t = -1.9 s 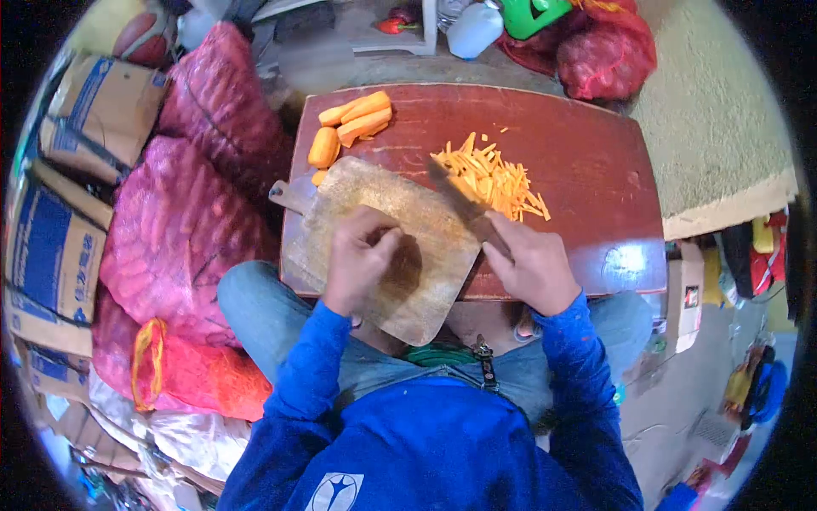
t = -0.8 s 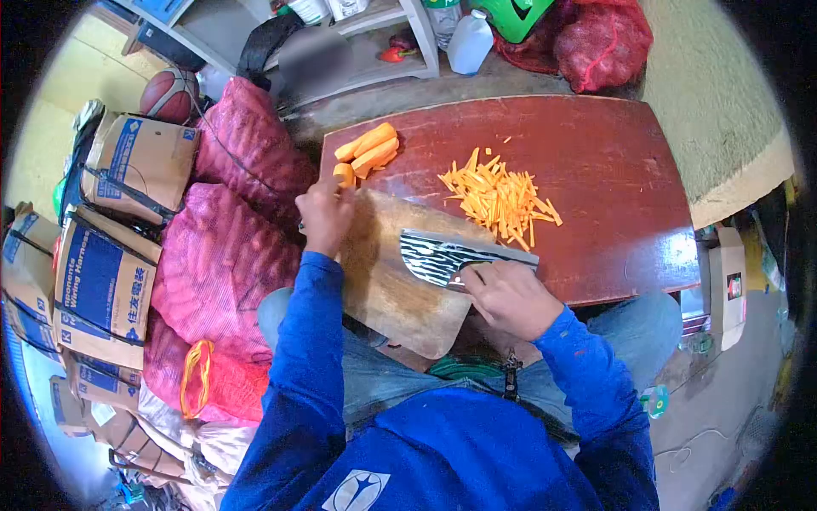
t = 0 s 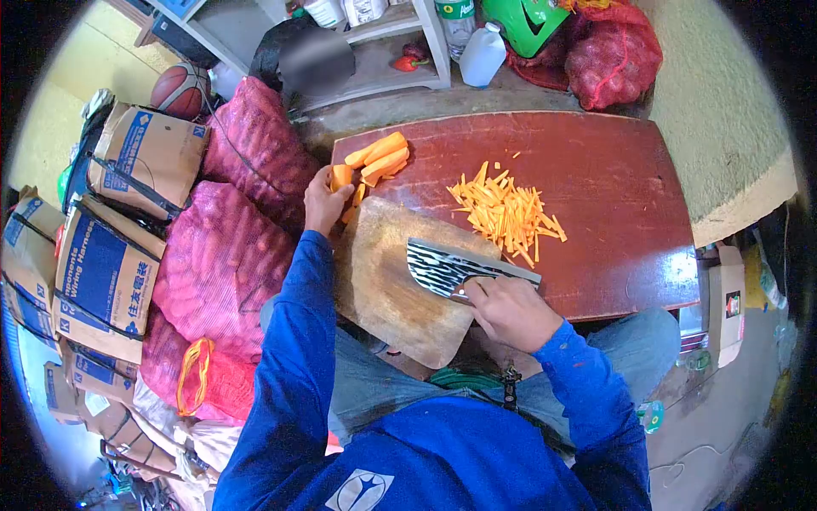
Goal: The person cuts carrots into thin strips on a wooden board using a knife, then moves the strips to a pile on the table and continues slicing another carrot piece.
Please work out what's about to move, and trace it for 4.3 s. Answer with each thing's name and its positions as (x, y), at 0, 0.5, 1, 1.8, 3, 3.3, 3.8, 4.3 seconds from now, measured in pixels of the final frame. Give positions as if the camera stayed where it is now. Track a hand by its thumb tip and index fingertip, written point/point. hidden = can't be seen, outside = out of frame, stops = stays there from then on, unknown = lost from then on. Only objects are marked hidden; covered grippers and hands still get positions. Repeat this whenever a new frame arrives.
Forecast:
cleaver with striped blade: (454, 270) (454, 270) (455, 272) (466, 266) (434, 276) (436, 289) (429, 281) (416, 270)
flat carrot slice: (359, 194) (351, 187) (379, 215) (437, 272) (437, 264) (446, 271) (444, 264) (436, 258)
left hand: (349, 185)/(336, 170) (359, 187)/(351, 174) (361, 188)/(356, 180) (426, 283)/(425, 271) (432, 294)/(436, 275) (432, 291)/(432, 275) (432, 290)/(431, 279) (431, 291)/(428, 281)
right hand: (482, 306)/(477, 293) (475, 309)/(477, 294) (477, 312)/(477, 295) (482, 295)/(479, 257) (451, 324)/(454, 289) (453, 333)/(451, 294) (449, 325)/(445, 288) (439, 309)/(437, 273)

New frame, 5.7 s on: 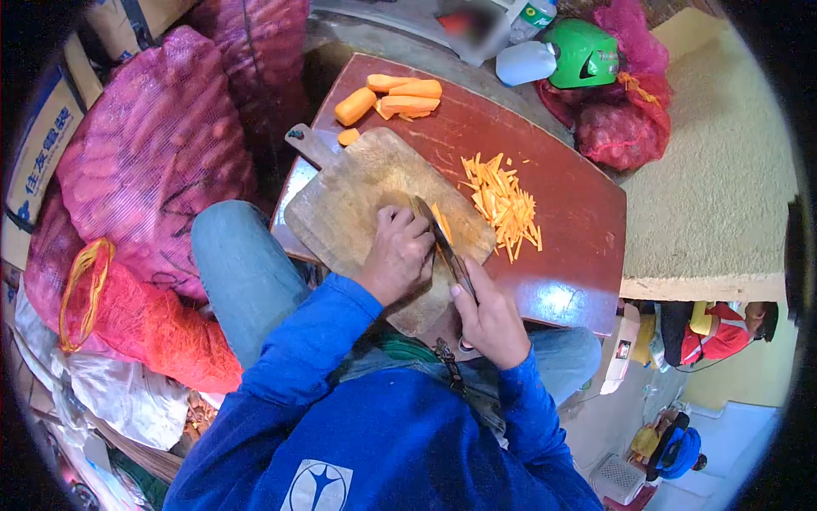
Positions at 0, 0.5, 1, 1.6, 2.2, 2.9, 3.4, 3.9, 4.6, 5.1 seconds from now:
cleaver with striped blade: (442, 241) (450, 245) (481, 234) (475, 247) (467, 270) (457, 247) (457, 250) (445, 235) (445, 235) (453, 238)
small carrot slice: (347, 137) (347, 137) (351, 134) (396, 180) (449, 237) (447, 226) (448, 229) stops
left hand: (426, 253)/(424, 248) (397, 209)/(403, 195) (341, 140)/(337, 130) (412, 218)/(418, 210) (431, 263)/(444, 244) (432, 254)/(442, 242) (429, 254)/(437, 241) (430, 256)/(434, 242) (427, 257)/(429, 244) (422, 253)/(426, 242)
right hand: (457, 289)/(461, 253) (469, 291)/(473, 261) (494, 281)/(500, 252) (484, 292)/(489, 264) (478, 320)/(486, 281) (469, 294)/(475, 259) (466, 296)/(472, 262) (459, 282)/(465, 248) (460, 284)/(466, 250) (465, 296)/(471, 264)

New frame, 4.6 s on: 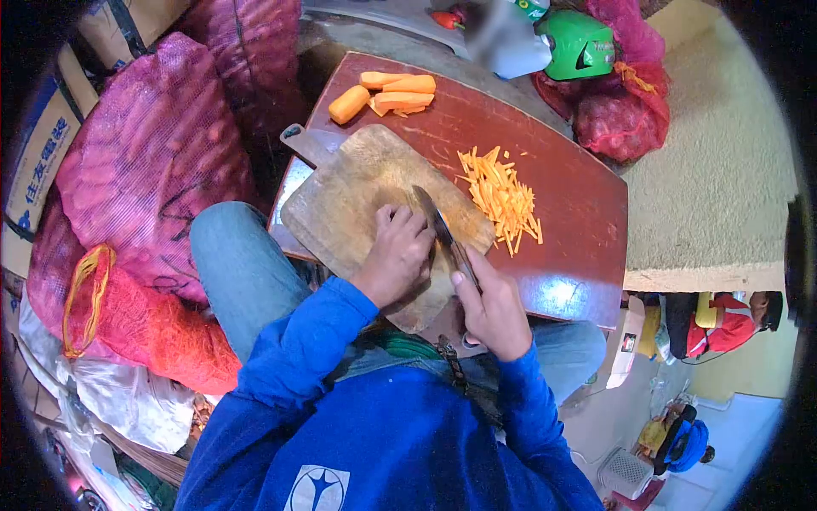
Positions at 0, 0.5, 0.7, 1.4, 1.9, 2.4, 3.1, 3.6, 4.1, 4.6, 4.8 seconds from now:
cleaver with striped blade: (442, 230) (449, 233) (438, 242) (475, 218) (489, 222) (473, 234) (475, 235) (474, 236) (510, 235) (503, 240) (494, 233)
thick tapered peeled carrot: (411, 84) (411, 84) (411, 84) (411, 84) (411, 84) (425, 87) (474, 104) (465, 105) stops
long peeled carrot piece: (403, 100) (403, 100) (403, 100) (403, 100) (403, 100) (420, 102) (459, 120) stops
small carrot slice: (444, 227) (445, 229) (445, 230) hidden hidden (472, 223) (472, 224) (474, 224) (498, 212) hidden hidden
flat carrot slab: hidden hidden hidden hidden hidden hidden hidden (412, 110) (474, 193) (500, 197) (459, 179)
left hand: (425, 253)/(427, 239) (420, 248)/(423, 237) (413, 234)/(411, 228) (424, 229)/(421, 226) (414, 183)/(415, 169) (407, 112)/(436, 75) (467, 111)/(473, 94) (409, 119)/(415, 103) (468, 202)/(479, 177) (496, 208)/(502, 196) (457, 193)/(456, 173)
right hand: (458, 279)/(463, 244) (463, 291)/(468, 258) (457, 290)/(463, 256) (490, 262)/(494, 229) (498, 269)/(504, 237) (480, 281)/(483, 256) (480, 277)/(484, 265) (476, 280)/(481, 262) (503, 267)/(505, 237) (495, 276)/(500, 246) (496, 275)/(502, 246)

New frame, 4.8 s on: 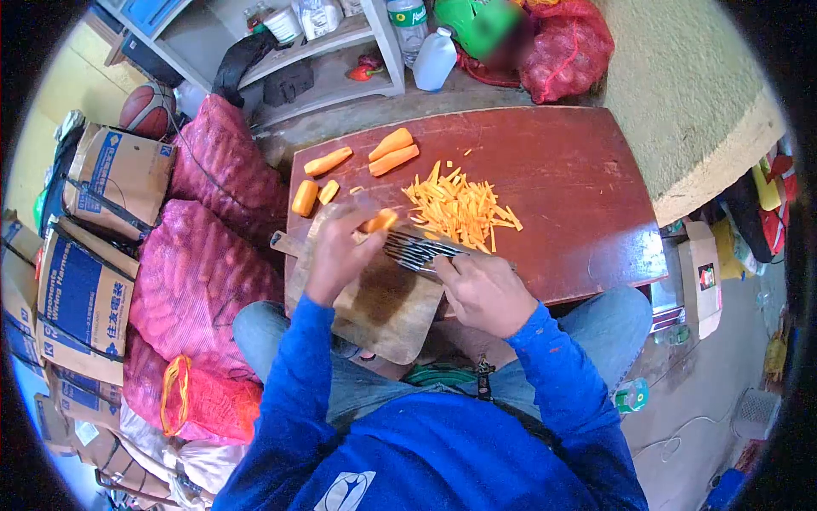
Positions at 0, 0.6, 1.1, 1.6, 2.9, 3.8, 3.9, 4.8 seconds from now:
cleaver with striped blade: (428, 252) (403, 268) (394, 281) (384, 276) (376, 284) (363, 280) (366, 281) (398, 276)
flat carrot slab: (379, 221) (381, 271) (383, 271) (385, 268) (386, 272) (384, 274) (386, 272) hidden
left hand: (381, 233)/(375, 217) (370, 284)/(371, 265) (370, 299)/(380, 274) (371, 296)/(378, 277) (374, 296)/(372, 289) (373, 296)/(371, 286) (374, 299)/(372, 289) (323, 268)/(317, 261)
right hand: (451, 287)/(442, 259) (433, 294)/(431, 272) (421, 315)/(419, 286) (408, 314)/(405, 279) (397, 321)/(392, 287) (387, 310)/(383, 285) (389, 312)/(385, 289) (426, 301)/(428, 275)

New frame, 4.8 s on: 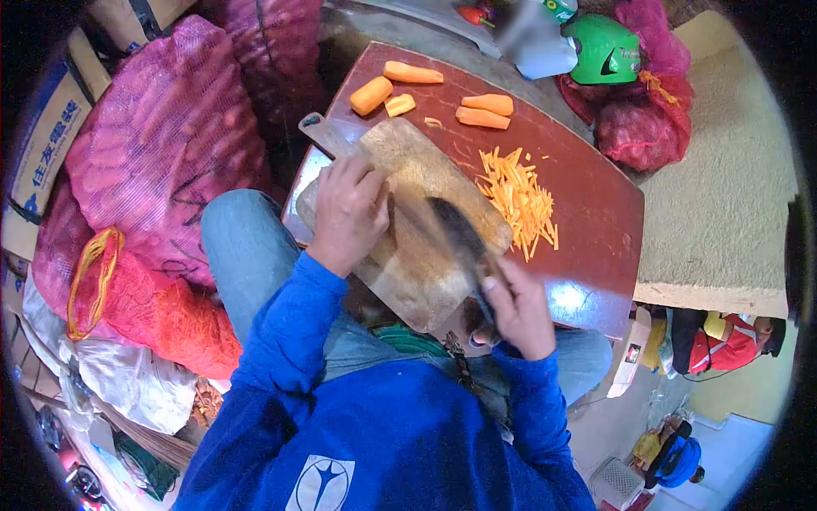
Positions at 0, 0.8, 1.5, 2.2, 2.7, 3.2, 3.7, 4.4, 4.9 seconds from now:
cleaver with striped blade: (462, 243) (494, 244) (497, 243) (475, 253) (462, 241) (456, 235) (452, 239) (447, 238) (442, 225)
pale carrot slab: (400, 105) (417, 135) (435, 167) (455, 222) (460, 232) (459, 230) (455, 230) (456, 232) (453, 224)
left hand: (383, 191)/(383, 180) (414, 113)/(409, 104) (425, 160)/(436, 147) (438, 253)/(450, 242) (433, 250)/(447, 235) (431, 248)/(447, 229) (429, 252)/(443, 234) (424, 253)/(437, 236) (425, 252)/(435, 237)
right hand: (487, 282)/(493, 257) (502, 285)/(506, 265) (503, 284)/(508, 261) (483, 300)/(488, 269) (471, 290)/(483, 260) (463, 286)/(475, 253) (461, 294)/(472, 262) (456, 294)/(467, 268) (452, 274)/(461, 242)

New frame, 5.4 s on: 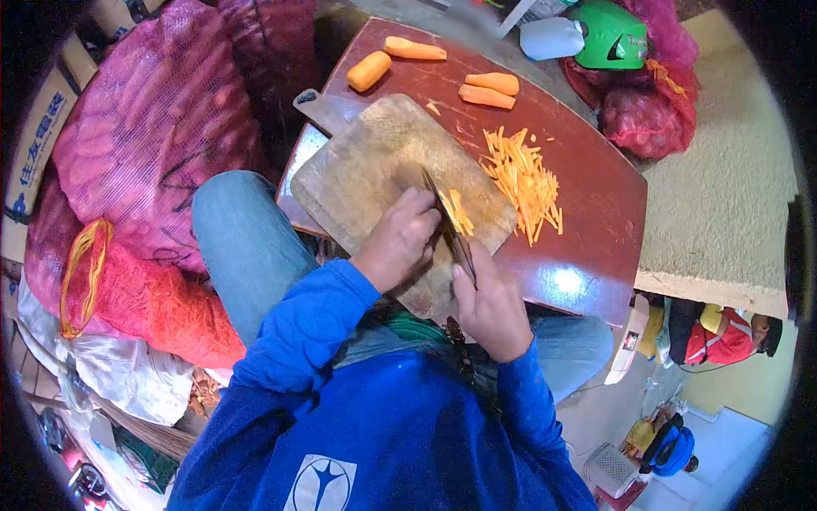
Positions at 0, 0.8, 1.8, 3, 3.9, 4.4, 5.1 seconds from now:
cleaver with striped blade: (448, 220) (450, 218) (544, 210) (485, 224) (488, 226) (515, 222) (447, 241)
thick tapered peeled carrot: (494, 83) (494, 83) (494, 83) (494, 83) (492, 79) (439, 204) (440, 220)
left hand: (425, 241)/(433, 225) (413, 204)/(413, 202) (529, 188)/(539, 157) (469, 86)/(465, 76) (487, 81)/(494, 56) (426, 221)/(432, 173) (423, 243)/(419, 212)
right hand: (457, 267)/(465, 242) (477, 272)/(479, 247) (535, 246)/(546, 231) (499, 272)/(505, 255) (498, 275)/(500, 260) (528, 265)/(530, 245) (461, 311)/(477, 264)

